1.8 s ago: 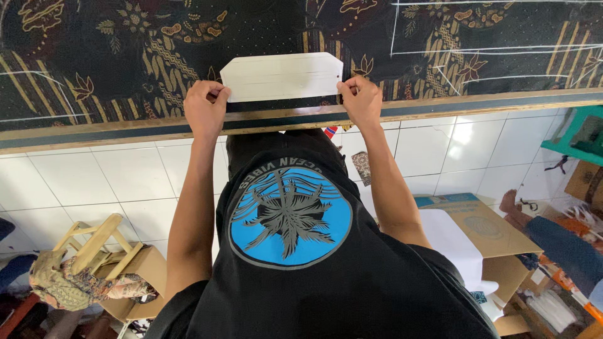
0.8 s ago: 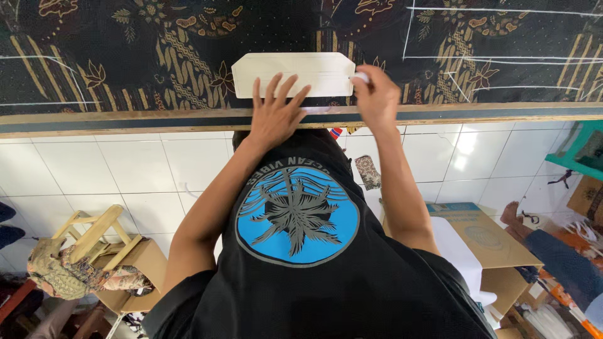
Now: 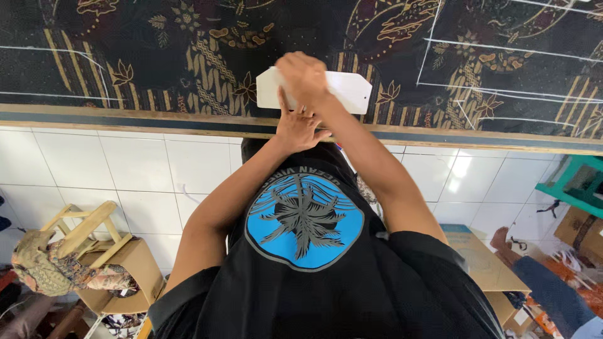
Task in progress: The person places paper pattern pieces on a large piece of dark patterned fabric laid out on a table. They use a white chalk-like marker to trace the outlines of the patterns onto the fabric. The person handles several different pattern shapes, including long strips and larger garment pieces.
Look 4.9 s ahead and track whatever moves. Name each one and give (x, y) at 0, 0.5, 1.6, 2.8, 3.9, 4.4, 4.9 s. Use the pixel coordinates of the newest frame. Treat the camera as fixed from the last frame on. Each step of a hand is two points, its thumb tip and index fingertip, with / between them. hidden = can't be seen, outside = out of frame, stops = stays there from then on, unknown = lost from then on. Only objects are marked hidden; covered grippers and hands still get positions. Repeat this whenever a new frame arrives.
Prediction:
white tailor's chalk: hidden hidden (384, 92) hidden hidden hidden (277, 80)
left hand: (329, 132)/(329, 103) (337, 131)/(337, 107) (337, 130)/(344, 105) (289, 105)/(311, 95) (266, 97)/(285, 88) (324, 131)/(322, 107) (328, 138)/(330, 107)
right hand: (285, 74)/(284, 69) (301, 75)/(300, 70) (383, 94)/(388, 86) (356, 117)/(350, 113) (287, 101)/(281, 97) (288, 72)/(280, 72) (275, 82)/(277, 72)

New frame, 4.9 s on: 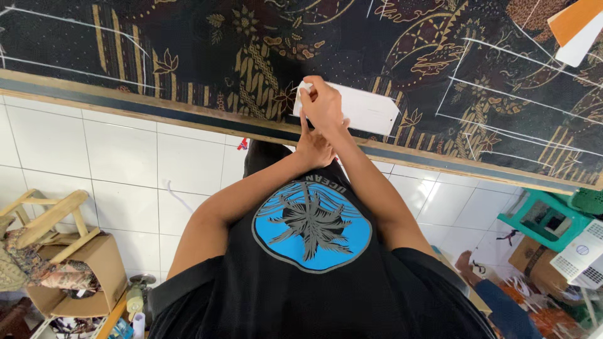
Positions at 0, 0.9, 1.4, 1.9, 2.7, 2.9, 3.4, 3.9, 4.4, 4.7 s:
white cuff pattern piece with clipped corners: (349, 107) (352, 110) (271, 36) (254, 42) (264, 112) (217, 149) (129, 165) (166, 156) (367, 83) (464, 106)
white tailor's chalk: (305, 87) (337, 98) (354, 103) (375, 115) (345, 132) (351, 123) (267, 74) (268, 71) hidden hidden
left hand: (340, 149)/(347, 120) (312, 103)/(309, 82) (233, 78)/(225, 67) (236, 98)/(233, 84) (271, 127)/(271, 144) (252, 140)/(257, 154) (175, 143)/(185, 155) (198, 150)/(210, 159) (315, 116)/(318, 111) (356, 128)/(358, 124)
right hand: (303, 88)/(307, 78) (384, 118)/(389, 114) (353, 106)/(356, 98) (374, 118)/(375, 107) (349, 136)/(347, 126) (349, 123)/(347, 113) (270, 80)/(265, 65) (275, 73)/(270, 67) (345, 146)/(342, 144) (415, 142)/(412, 134)

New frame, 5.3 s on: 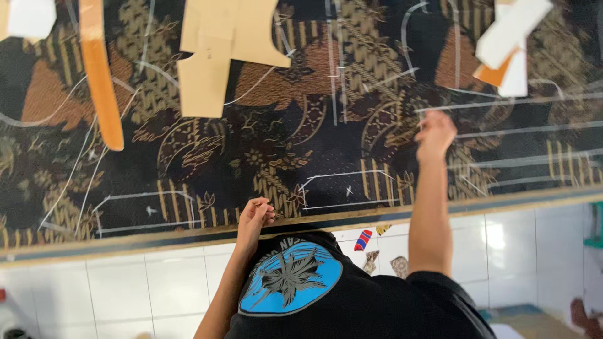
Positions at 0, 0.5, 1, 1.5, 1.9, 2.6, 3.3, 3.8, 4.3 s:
wide tan bodice pattern piece: (256, 30) (256, 30) (256, 30) (283, 39) (303, 45) (297, 16) (331, 76) (305, 79) (235, 149)
long tan yoke pattern piece: (207, 52) (207, 52) (207, 52) (207, 52) (238, 57) (257, 52) (185, 55) (148, 27) (125, 122)
left hand: (265, 205)/(268, 202) (263, 204)/(268, 203) (259, 212)/(263, 209) (198, 147)/(218, 141) (204, 129)/(207, 123) (240, 144)/(234, 134) (195, 103)/(188, 95) (200, 82)/(191, 76) (232, 175)/(236, 169)
right hand: (434, 112)/(431, 112) (286, 142)/(292, 142) (283, 67)/(298, 63) (284, 84)/(278, 72) (313, 92)/(307, 80) (279, 63)/(278, 49) (328, 133)/(331, 120) (309, 135)/(310, 126) (246, 210)/(249, 212)

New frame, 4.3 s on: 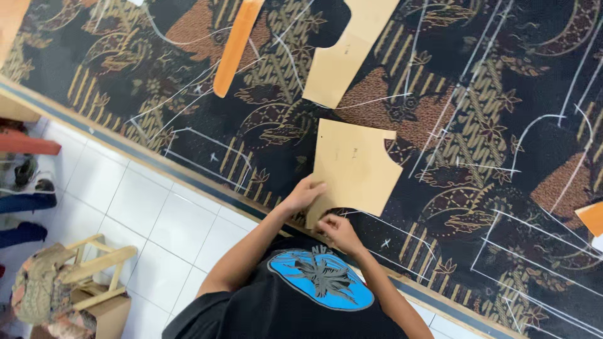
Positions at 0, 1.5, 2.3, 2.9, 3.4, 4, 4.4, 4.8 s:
wide tan bodice pattern piece: (353, 168) (452, 231) (339, 207) (419, 127) (399, 120) (406, 124) stops
left hand: (326, 185)/(329, 181) (333, 251)/(337, 249) (307, 215)/(312, 210) (375, 114)/(377, 108) (367, 112)/(369, 92) (374, 112)/(378, 102) (368, 119)/(378, 105) (368, 117)/(378, 104)
right hand: (321, 221)/(320, 224) (429, 267)/(429, 262) (372, 251)/(388, 232) (453, 152)/(458, 152) (430, 145)/(435, 145) (437, 146)/(441, 150) stops

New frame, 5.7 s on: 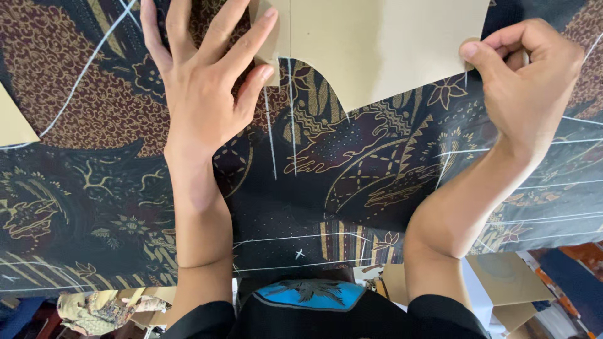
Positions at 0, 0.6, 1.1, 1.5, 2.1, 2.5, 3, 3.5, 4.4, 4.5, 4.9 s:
white tailor's chalk: hidden hidden hidden hidden (542, 62) (529, 64) stops
wide tan bodice pattern piece: (372, 47) (377, 48) (383, 39) (375, 44) (377, 50) stops
left hand: (266, 64)/(275, 16) (282, 63)/(285, 19) (283, 62)/(280, 12) (286, 62)/(281, 18) (286, 70)/(288, 26) (267, 67)/(285, 23) (270, 70)/(285, 31) (265, 69)/(285, 28) (268, 74)/(282, 37) (271, 74)/(283, 41) (273, 76)/(284, 40)
right hand: (469, 45)/(484, 46) (485, 48)/(499, 48) (500, 38)/(512, 47) (493, 37)/(506, 42) (486, 45)/(498, 51) (475, 46)/(486, 56) (475, 50)/(486, 56) (471, 46)/(484, 52) (472, 46)/(483, 50) (471, 46)/(484, 51) (473, 51)/(485, 52)

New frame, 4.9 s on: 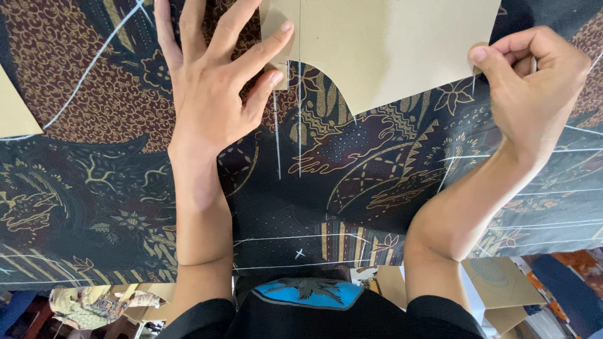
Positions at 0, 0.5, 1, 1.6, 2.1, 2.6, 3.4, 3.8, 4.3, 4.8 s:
white tailor's chalk: (534, 65) (537, 61) (538, 60) (541, 57) (542, 54) (568, 66) (566, 57) (560, 55) (547, 60) (543, 62)
left hand: (277, 69)/(289, 33) (274, 69)/(288, 32) (273, 70)/(288, 30) (277, 70)/(289, 27) (272, 71)/(287, 26) (285, 65)/(294, 26) (282, 64)/(289, 25) (273, 70)/(289, 24) (273, 69)/(288, 30) (265, 64)/(286, 32)
right hand: (478, 50)/(490, 51) (481, 43)/(494, 50) (479, 44)/(493, 46) (487, 40)/(497, 46) (486, 34)/(497, 43) (516, 38)/(521, 50) (509, 31)/(514, 43) (505, 30)/(509, 41) (495, 39)/(499, 45) (490, 43)/(500, 48)

